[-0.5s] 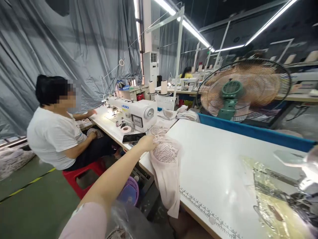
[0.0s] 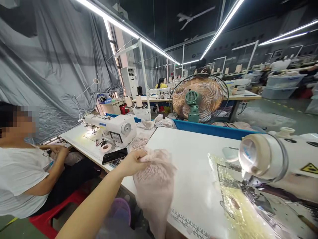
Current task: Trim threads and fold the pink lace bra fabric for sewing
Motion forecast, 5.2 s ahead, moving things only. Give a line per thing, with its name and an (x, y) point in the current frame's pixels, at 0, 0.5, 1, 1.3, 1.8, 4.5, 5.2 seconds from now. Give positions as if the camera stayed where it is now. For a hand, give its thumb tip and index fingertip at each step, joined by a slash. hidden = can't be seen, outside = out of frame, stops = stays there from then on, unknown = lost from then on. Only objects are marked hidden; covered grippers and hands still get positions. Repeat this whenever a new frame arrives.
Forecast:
pink lace bra piece: (154, 181) (189, 203) (183, 201) (182, 212) (179, 213) (196, 194) (199, 188)
left hand: (151, 163)/(147, 165) (171, 176)/(169, 178) (163, 175)/(161, 173) (189, 194)/(191, 185) (183, 190)/(179, 189) (149, 188)/(150, 190) (168, 203)/(169, 197)

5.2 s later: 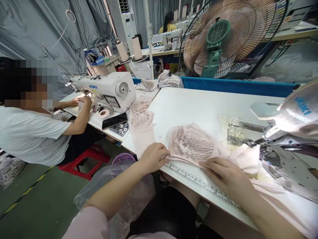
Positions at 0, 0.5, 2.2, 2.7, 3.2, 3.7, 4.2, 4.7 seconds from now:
pink lace bra piece: (201, 146) (202, 147) (198, 149) (196, 150) (198, 151) (200, 152) (208, 156) (207, 155)
left hand: (168, 160)/(170, 156) (172, 161)/(175, 156) (166, 154)/(169, 156) (167, 152)/(169, 154) (176, 176)/(180, 174) (190, 179)/(198, 172) (194, 183)/(204, 178) (196, 183)/(205, 179)

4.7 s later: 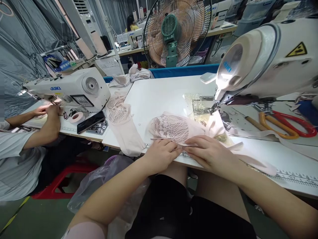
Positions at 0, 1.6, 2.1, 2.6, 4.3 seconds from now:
left hand: (175, 156)/(182, 150) (152, 145)/(155, 146) (151, 144)/(153, 146) (151, 146)/(152, 145) (148, 144)/(150, 142)

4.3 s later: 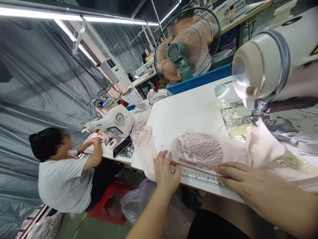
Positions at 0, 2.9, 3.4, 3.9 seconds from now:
pink lace bra piece: (209, 150) (201, 152) (180, 180) (235, 196)
left hand: (174, 167)/(176, 166) (200, 197)/(201, 180) (154, 193)/(164, 196) (175, 212)/(188, 191)
right hand: (238, 180)/(217, 183) (218, 173)/(212, 174) unknown

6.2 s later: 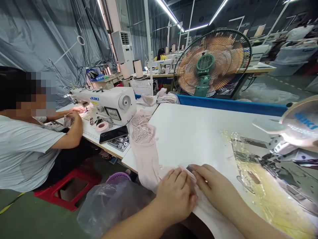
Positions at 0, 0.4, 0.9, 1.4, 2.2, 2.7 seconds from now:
pink lace bra piece: (204, 212) (201, 209) (203, 211) (204, 207) (208, 206) (209, 206)
small dark thread snips: (192, 171) (179, 164) (179, 164) (193, 171) (201, 168) (206, 170)
left hand: (197, 196)/(190, 175) (197, 194)/(187, 171) (196, 193)/(189, 171) (194, 190)/(189, 172) (197, 199)/(192, 181) (202, 205)/(193, 181)
right hand: (196, 172)/(188, 170) (186, 168)/(180, 165) (186, 170)/(180, 167) (208, 184)/(194, 181) (204, 174)/(196, 173) (206, 175)/(196, 174)

